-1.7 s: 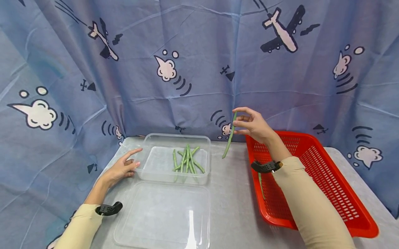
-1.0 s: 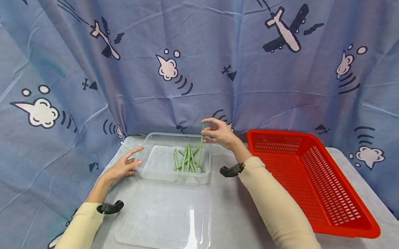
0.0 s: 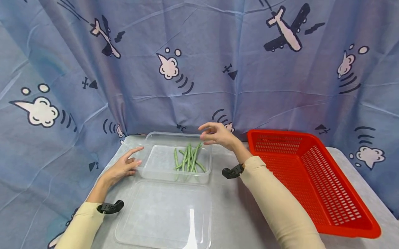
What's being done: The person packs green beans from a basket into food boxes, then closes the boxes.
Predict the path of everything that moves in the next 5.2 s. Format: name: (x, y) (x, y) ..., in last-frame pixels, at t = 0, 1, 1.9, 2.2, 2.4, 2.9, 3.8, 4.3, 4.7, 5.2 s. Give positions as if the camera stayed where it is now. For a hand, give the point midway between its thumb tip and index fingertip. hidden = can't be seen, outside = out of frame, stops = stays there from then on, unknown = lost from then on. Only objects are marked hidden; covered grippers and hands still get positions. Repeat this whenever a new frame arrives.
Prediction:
green bean: (263, 178) (263, 178) (263, 178) (265, 178) (265, 178) (265, 177) (266, 173) (274, 163) (274, 148) (269, 135)
right hand: (207, 135) (267, 133) (263, 160) (264, 163) (264, 163) (267, 161) (271, 154) (280, 145) (286, 132) (283, 119)

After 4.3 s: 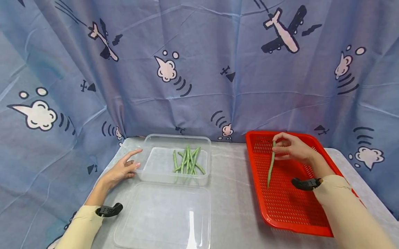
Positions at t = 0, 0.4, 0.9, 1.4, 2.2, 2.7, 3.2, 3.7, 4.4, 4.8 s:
green bean: (272, 165) (271, 149) (266, 137) (256, 126) (214, 136) (202, 144) (192, 150) (187, 154) stops
left hand: (148, 157) (148, 157) (148, 157) (148, 157) (148, 156) (148, 157) (148, 156) (148, 156) (147, 156) (144, 166)
right hand: (279, 146) (284, 134) (281, 120) (267, 110) (224, 118) (210, 127) (199, 134) (195, 138) (201, 127) (196, 137)

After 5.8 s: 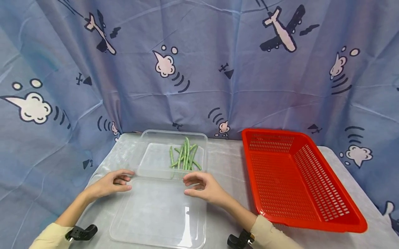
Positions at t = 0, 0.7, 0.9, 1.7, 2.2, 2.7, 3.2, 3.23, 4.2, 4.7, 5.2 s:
clear plastic lid: (161, 210) (161, 210) (161, 210) (161, 210) (161, 209) (161, 208) (158, 208) (157, 208) (151, 204) (155, 190) (163, 171)
left hand: (140, 180) (141, 182) (142, 182) (142, 186) (140, 185) (139, 183) (135, 183) (135, 183) (127, 175) (128, 160) (132, 145)
right hand: (191, 185) (213, 184) (214, 187) (208, 196) (208, 193) (207, 190) (206, 187) (206, 187) (203, 181) (207, 168) (216, 152)

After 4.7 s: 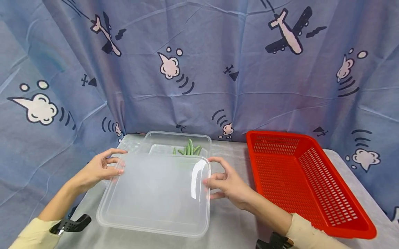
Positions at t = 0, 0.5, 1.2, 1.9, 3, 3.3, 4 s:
clear plastic lid: (159, 192) (167, 173) (178, 161) (185, 152) (184, 148) stops
left hand: (133, 161) (136, 147) (140, 146) (149, 154) stops
right hand: (212, 171) (221, 154) (229, 149) (236, 143) (238, 146) stops

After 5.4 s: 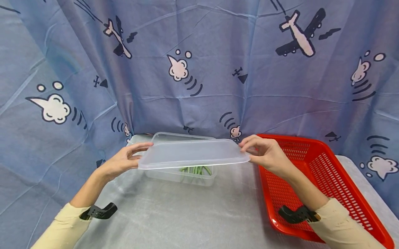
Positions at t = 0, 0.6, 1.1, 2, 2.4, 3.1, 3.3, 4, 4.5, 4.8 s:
clear plastic lid: (193, 154) (192, 151) (193, 152) (186, 157) (184, 156) (177, 158) (176, 158) (172, 160) (173, 160) (177, 157)
left hand: (156, 153) (154, 150) (156, 150) (154, 150) (155, 148) (151, 149) (151, 149) (148, 148) (151, 147) (153, 145)
right hand: (249, 155) (243, 153) (243, 152) (236, 163) (234, 162) (222, 162) (222, 160) (217, 164) (217, 164) (219, 160)

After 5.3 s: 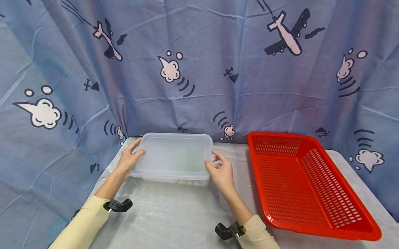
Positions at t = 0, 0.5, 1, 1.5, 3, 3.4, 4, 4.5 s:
left hand: (150, 144) (152, 143) (154, 142) (154, 143) (153, 146) (153, 146) (152, 152) (156, 145)
right hand: (215, 156) (216, 156) (216, 156) (217, 156) (215, 144) (215, 143) (213, 149) (214, 146)

